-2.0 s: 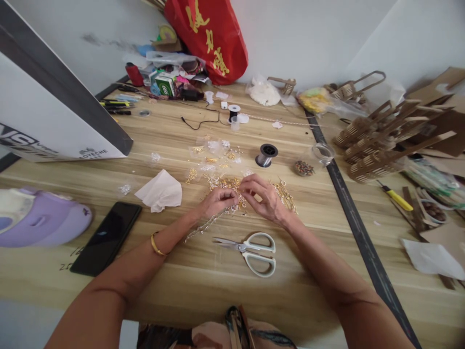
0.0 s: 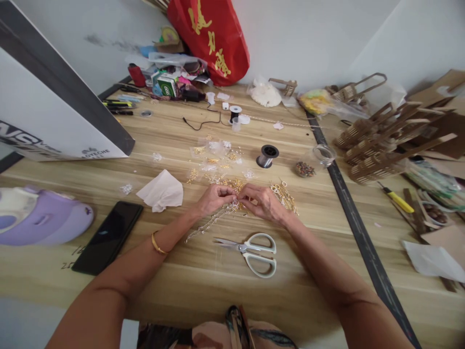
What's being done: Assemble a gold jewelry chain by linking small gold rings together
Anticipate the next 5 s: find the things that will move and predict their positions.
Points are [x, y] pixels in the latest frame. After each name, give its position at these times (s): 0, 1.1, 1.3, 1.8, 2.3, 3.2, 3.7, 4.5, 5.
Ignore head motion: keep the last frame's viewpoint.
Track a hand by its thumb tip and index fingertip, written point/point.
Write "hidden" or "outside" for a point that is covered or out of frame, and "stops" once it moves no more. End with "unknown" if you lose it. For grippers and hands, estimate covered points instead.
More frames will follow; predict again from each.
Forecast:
right hand: [241, 201]/[239, 203] [243, 204]/[239, 198] [242, 205]/[239, 197] [240, 205]/[239, 199] [241, 203]/[240, 200] [240, 202]/[239, 201] [239, 199]/[240, 200] [246, 185]/[242, 200] [239, 199]/[237, 198]

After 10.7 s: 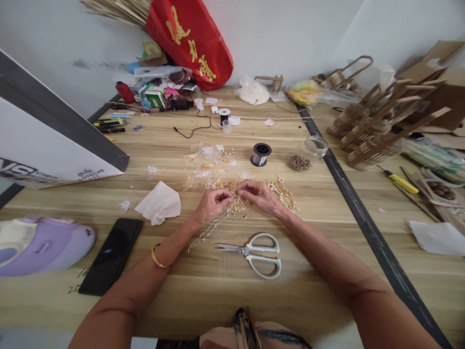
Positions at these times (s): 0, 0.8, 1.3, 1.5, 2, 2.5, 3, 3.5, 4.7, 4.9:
right hand: [238, 194]/[237, 195] [234, 199]/[233, 199] [235, 199]/[235, 200] [236, 200]/[236, 201] [236, 196]/[235, 198] [235, 204]/[233, 198] [235, 197]/[233, 196] stops

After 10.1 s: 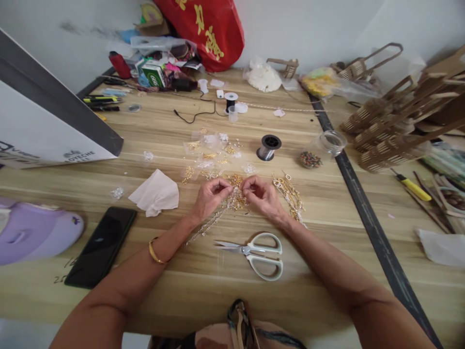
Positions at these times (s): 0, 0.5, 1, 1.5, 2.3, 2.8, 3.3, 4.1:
left hand: [234, 189]/[232, 191] [234, 188]/[233, 190] [237, 192]/[232, 194] [241, 197]/[235, 196] [239, 195]/[232, 195] [237, 190]/[231, 191] [235, 189]/[228, 189] [235, 195]/[238, 196]
right hand: [244, 193]/[245, 193] [242, 191]/[245, 192] [241, 194]/[242, 194] [241, 196]/[239, 195] [241, 195]/[235, 194] [243, 195]/[237, 195] [244, 195]/[239, 194] [243, 201]/[236, 201]

